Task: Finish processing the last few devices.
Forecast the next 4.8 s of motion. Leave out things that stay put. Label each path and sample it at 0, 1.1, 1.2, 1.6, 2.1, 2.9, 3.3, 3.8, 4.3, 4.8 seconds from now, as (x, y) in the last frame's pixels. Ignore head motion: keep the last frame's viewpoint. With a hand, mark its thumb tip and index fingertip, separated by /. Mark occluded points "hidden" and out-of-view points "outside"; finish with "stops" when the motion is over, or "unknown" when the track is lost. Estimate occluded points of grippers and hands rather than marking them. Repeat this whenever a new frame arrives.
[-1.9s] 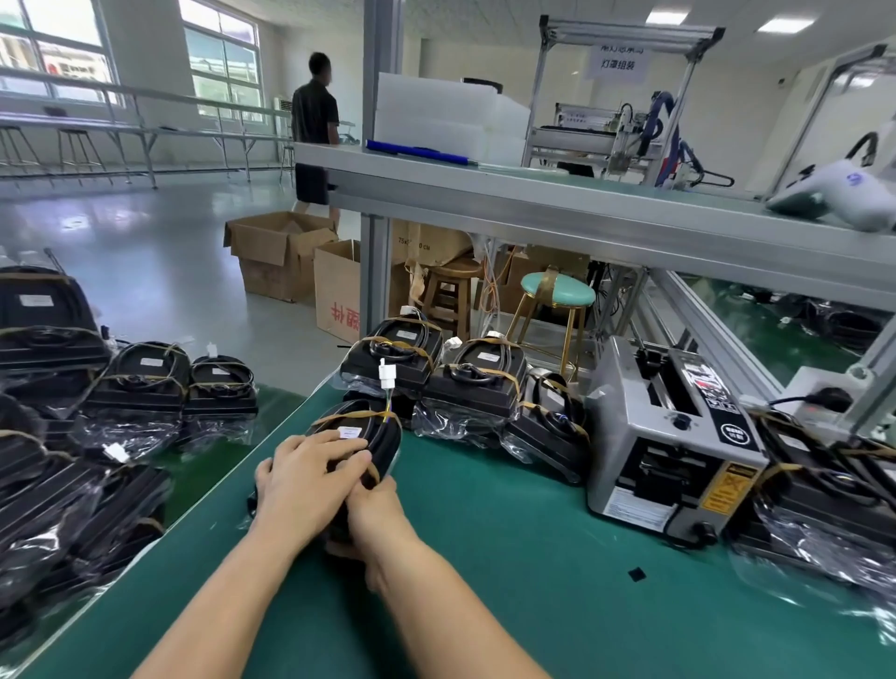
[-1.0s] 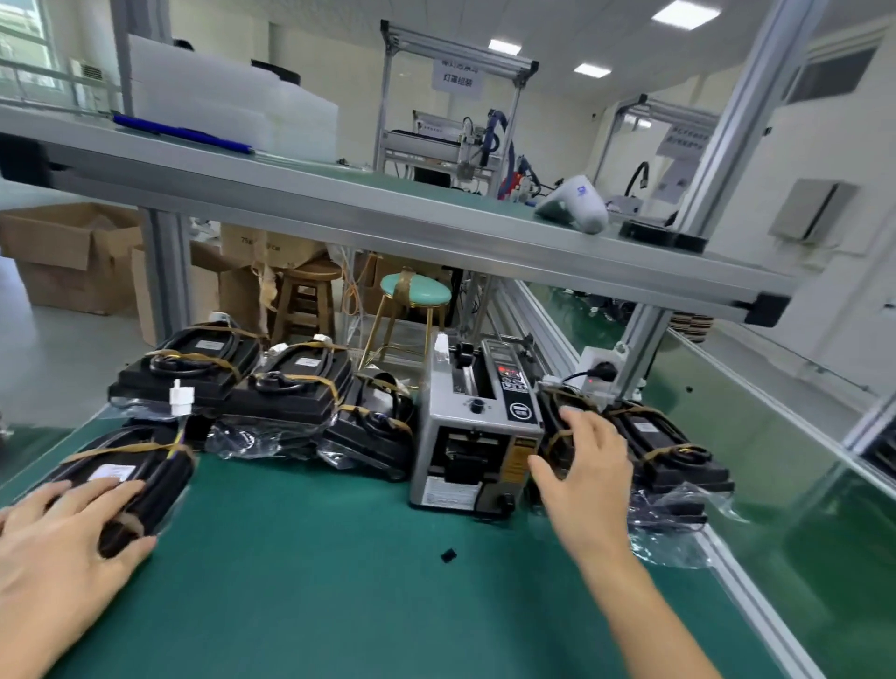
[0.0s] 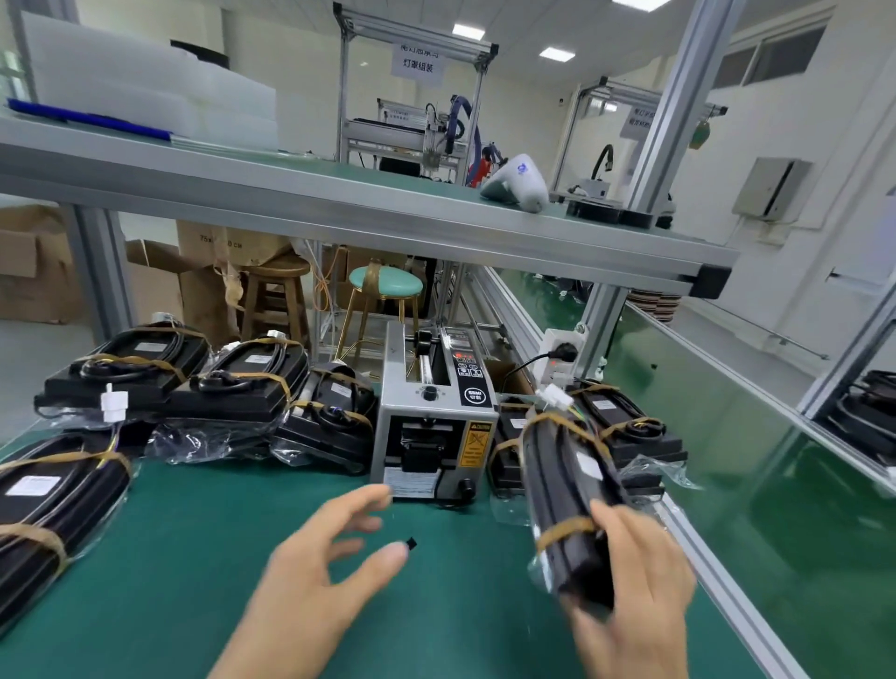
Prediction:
black bagged device with red strip, rubber bands and white connector: (571, 497) (283, 545) (285, 548) (298, 550) (283, 558) (309, 557) (297, 533) (304, 542) (306, 549) (312, 547)
left hand: (418, 544)/(406, 493) (277, 593)/(297, 489) (269, 601)/(298, 497) (325, 587)/(340, 492) (295, 626)/(302, 512) (311, 600)/(321, 510) (314, 571)/(314, 492) (324, 569)/(316, 497) (322, 579)/(321, 501) (325, 574)/(323, 503)
right hand: (565, 567)/(580, 510) (288, 606)/(275, 491) (302, 613)/(284, 486) (299, 583)/(312, 487) (335, 559)/(336, 493) (430, 433)/(429, 437) (348, 484)/(342, 482) (346, 528)/(332, 535) (341, 531)/(333, 549) (354, 526)/(369, 501)

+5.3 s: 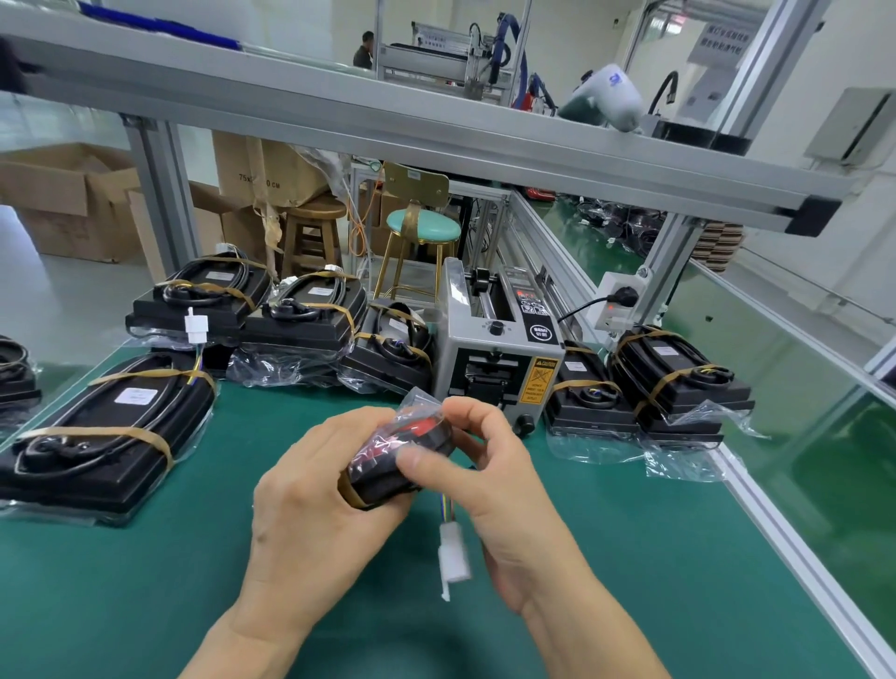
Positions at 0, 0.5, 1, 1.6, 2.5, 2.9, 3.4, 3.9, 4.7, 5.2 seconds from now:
black bagged device with red strip, rubber bands and white connector: (396, 456) (355, 448) (348, 474) (349, 461) (355, 468) (359, 472) (362, 471) (360, 470) (361, 466) (360, 463)
left hand: (410, 485)/(408, 415) (324, 509)/(313, 399) (326, 522)/(343, 426) (330, 525)/(325, 443) (356, 529)/(340, 451) (359, 519)/(339, 455) (354, 521)/(342, 461) (347, 517)/(342, 457) (343, 503)/(337, 456) (339, 507)/(338, 454)
right hand: (390, 471)/(427, 413) (391, 512)/(409, 411) (389, 490)/(385, 414) (511, 399)/(499, 408) (347, 472)/(350, 483) (335, 484)/(326, 492) (340, 485)/(330, 497) (337, 486)/(330, 499) (335, 481)/(329, 491) (332, 477)/(332, 501)

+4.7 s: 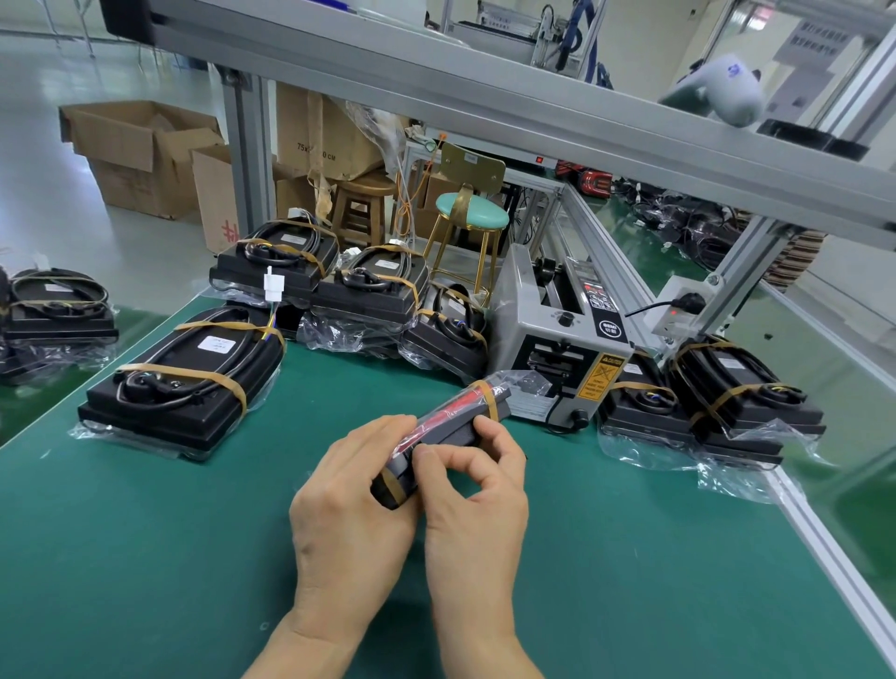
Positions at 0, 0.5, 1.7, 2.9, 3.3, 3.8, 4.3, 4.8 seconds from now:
black bagged device with red strip, rubber bands and white connector: (435, 437) (435, 434) (423, 451) (428, 462) (435, 460) stops
left hand: (412, 470)/(412, 424) (408, 474)/(413, 423) (398, 509)/(410, 431) (448, 506)/(469, 426) (466, 503)/(486, 402) (471, 472)/(468, 416) (482, 456)/(467, 430) (477, 459)/(471, 436)
right hand: (411, 448)/(409, 456) (408, 443)/(410, 466) (447, 425)/(478, 429) (522, 403)/(513, 408) (561, 360)/(561, 364) (543, 375)/(541, 392) (492, 443)/(485, 465) (480, 455)/(474, 474)

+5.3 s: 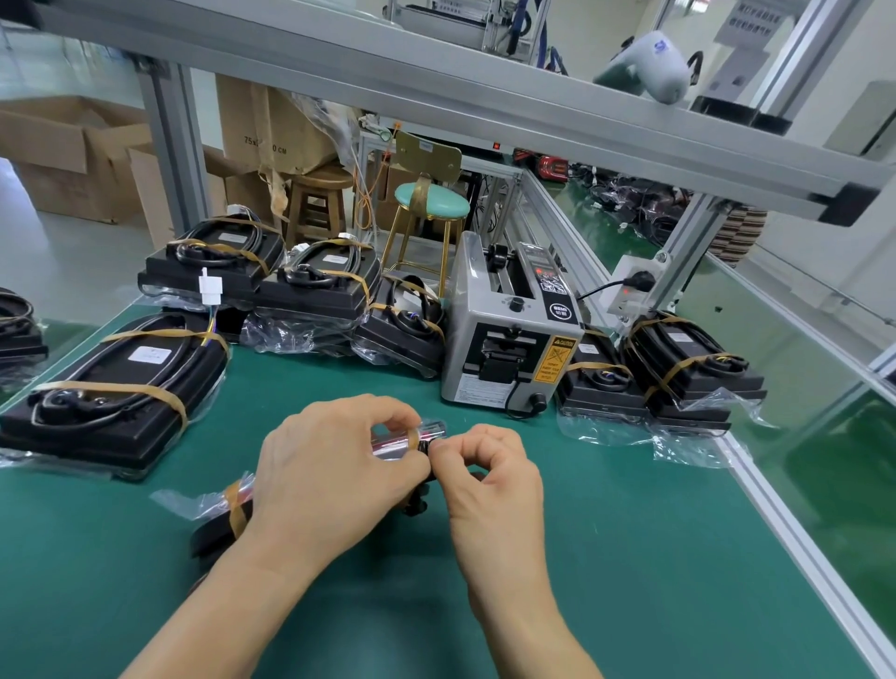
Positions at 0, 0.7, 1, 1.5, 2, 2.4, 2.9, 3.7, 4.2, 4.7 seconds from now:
black bagged device with red strip, rubber bands and white connector: (384, 456) (384, 456) (383, 457) (383, 456) (387, 462) (366, 414) (367, 424) (383, 401) (391, 409) (381, 403)
left hand: (425, 452)/(419, 431) (421, 447)/(418, 423) (427, 448)/(423, 427) (424, 457)/(426, 439) (409, 497)/(436, 415) (366, 470)/(393, 352) (311, 507)/(326, 372) (398, 475)/(389, 370) (399, 475)/(395, 389) (407, 454)/(388, 371)
right hand: (435, 445)/(431, 473) (432, 445)/(430, 480) (431, 447)/(430, 482) (435, 439)/(443, 439) (414, 446)/(432, 439) (418, 511)/(442, 402) (398, 474)/(402, 395) (526, 357)/(513, 375) (513, 352)/(520, 358) (419, 383)/(420, 397)

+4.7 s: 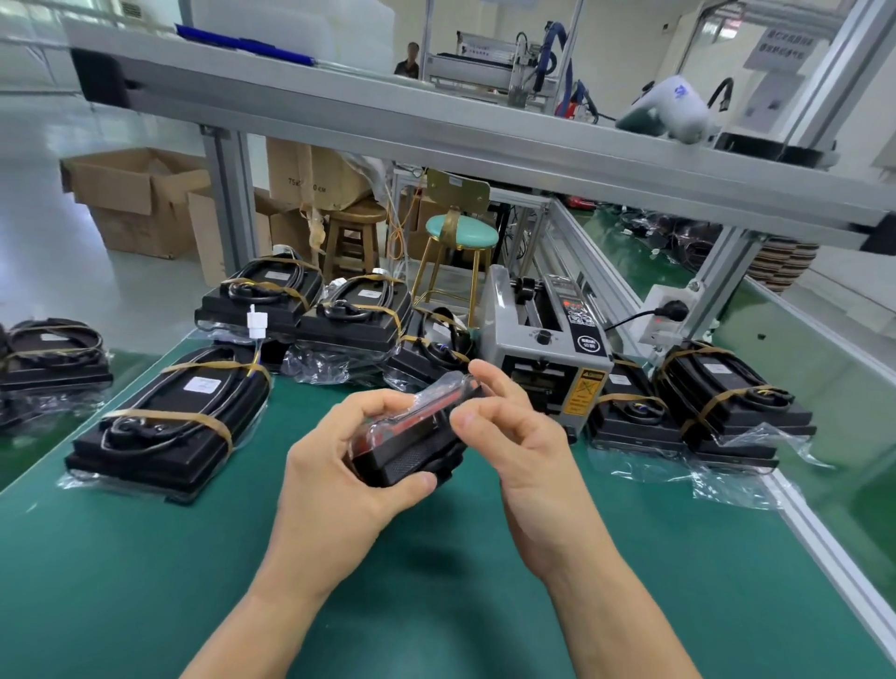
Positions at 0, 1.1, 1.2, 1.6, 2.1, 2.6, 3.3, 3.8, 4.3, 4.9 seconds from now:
black bagged device with red strip, rubber bands and white connector: (412, 437) (411, 435) (411, 436) (408, 436) (407, 435) (407, 433) (394, 431) (389, 451) (396, 466) (383, 454)
left hand: (436, 487)/(418, 406) (436, 487)/(413, 404) (438, 487)/(414, 406) (435, 486)/(411, 404) (434, 488)/(411, 406) (434, 485)/(412, 405) (408, 484)/(394, 402) (323, 475)/(335, 395) (375, 528)/(375, 430) (350, 514)/(338, 438)
right hand: (447, 418)/(448, 432) (437, 422)/(433, 432) (440, 422)/(429, 431) (441, 423)/(428, 430) (430, 421)/(432, 436) (443, 410)/(462, 380) (434, 398)/(453, 368) (425, 507)/(433, 410) (435, 482)/(409, 427) (549, 383)/(538, 394)

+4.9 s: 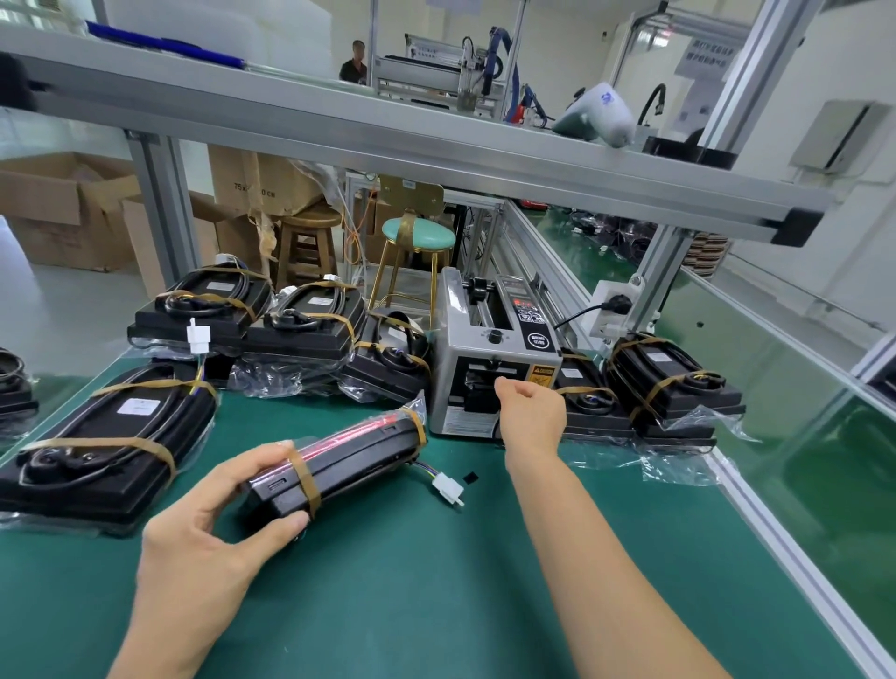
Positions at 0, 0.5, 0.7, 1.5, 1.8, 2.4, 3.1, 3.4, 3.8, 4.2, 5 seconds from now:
black bagged device with red strip, rubber bands and white connector: (336, 465) (340, 470) (318, 481) (321, 482) (333, 485) (333, 479) (370, 479) (374, 476) (375, 478) (376, 470) (368, 475)
left hand: (305, 530)/(287, 452) (327, 532)/(305, 460) (338, 531)/(308, 462) (338, 526)/(308, 463) (335, 534)/(314, 468) (332, 532)/(309, 463) (367, 525)/(370, 448) (377, 496)/(377, 434) (381, 498)/(381, 435) (379, 505)/(373, 445) (380, 512)/(368, 465)
right hand: (503, 381)/(492, 393) (414, 390)/(413, 403) (305, 489)/(306, 506) (305, 496)/(301, 510) (312, 494)/(336, 454) (309, 508)/(356, 423) (397, 461)/(384, 436) (514, 397)/(504, 412) (494, 378)/(497, 383) (429, 401)/(429, 401) (392, 458)/(384, 467)

